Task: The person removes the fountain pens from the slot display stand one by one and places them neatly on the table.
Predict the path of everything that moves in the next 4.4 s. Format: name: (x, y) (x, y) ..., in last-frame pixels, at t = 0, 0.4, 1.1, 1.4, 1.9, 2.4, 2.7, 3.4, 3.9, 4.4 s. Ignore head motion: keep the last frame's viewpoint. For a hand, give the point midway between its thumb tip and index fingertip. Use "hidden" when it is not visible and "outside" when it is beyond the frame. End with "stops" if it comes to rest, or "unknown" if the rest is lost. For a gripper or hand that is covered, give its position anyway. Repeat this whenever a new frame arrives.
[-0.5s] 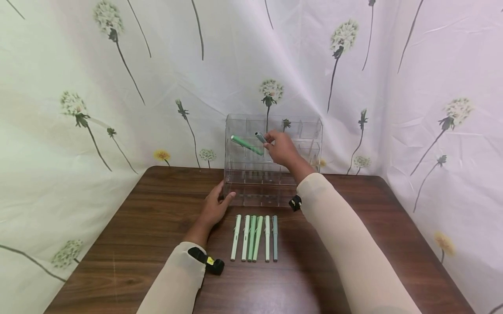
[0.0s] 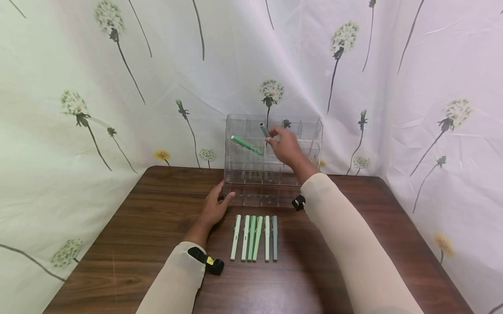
gray-blue fountain pen: (268, 136) (270, 130) (270, 132) (273, 145) (273, 161) (279, 177) (278, 183) (287, 203) (289, 218) (289, 226)
right hand: (256, 137) (257, 131) (256, 134) (256, 132) (258, 145) (263, 159) (265, 164) (273, 185) (276, 203) (275, 211)

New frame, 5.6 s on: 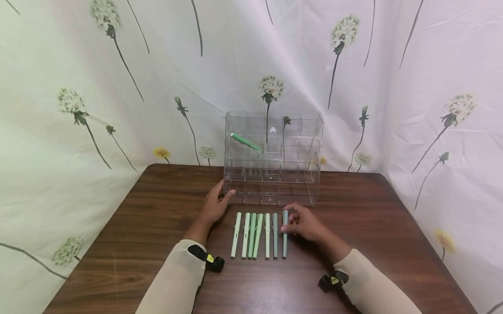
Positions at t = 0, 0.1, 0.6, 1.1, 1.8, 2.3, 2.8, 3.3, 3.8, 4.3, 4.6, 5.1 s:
right hand: (272, 219) (272, 219) (271, 219) (271, 220) (271, 220) (272, 219) (273, 217) (275, 213) (280, 206) (273, 196) (269, 187) (261, 172)

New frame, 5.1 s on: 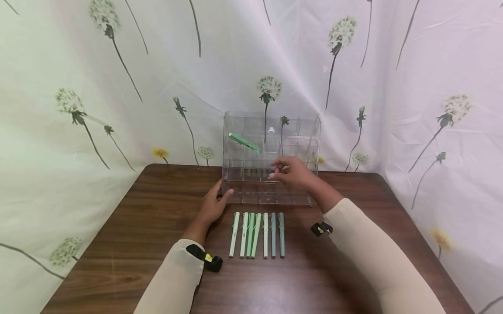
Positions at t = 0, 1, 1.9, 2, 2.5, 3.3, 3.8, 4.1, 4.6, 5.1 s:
bright green fountain pen: (245, 142) (245, 142) (243, 141) (243, 141) (243, 141) (248, 132) (247, 127) (248, 128) (252, 146) (259, 170)
right hand: (259, 172) (242, 140) (230, 143) (230, 142) (230, 142) (236, 133) (235, 127) (235, 127) (239, 148) (245, 158)

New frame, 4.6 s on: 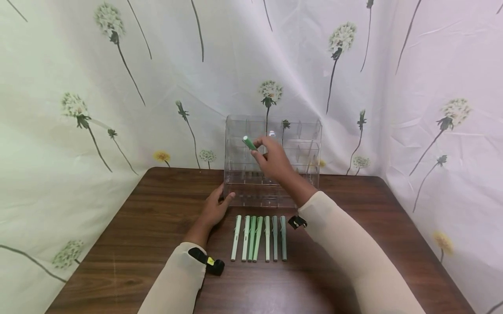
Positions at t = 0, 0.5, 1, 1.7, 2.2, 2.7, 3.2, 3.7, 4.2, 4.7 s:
bright green fountain pen: (254, 149) (260, 173) (275, 187) (283, 205) (292, 217) (295, 231) (295, 233) (295, 236) (294, 238) (292, 238)
right hand: (241, 151) (247, 160) (259, 170) (270, 190) (280, 203) (282, 215) (283, 218) (283, 221) stops

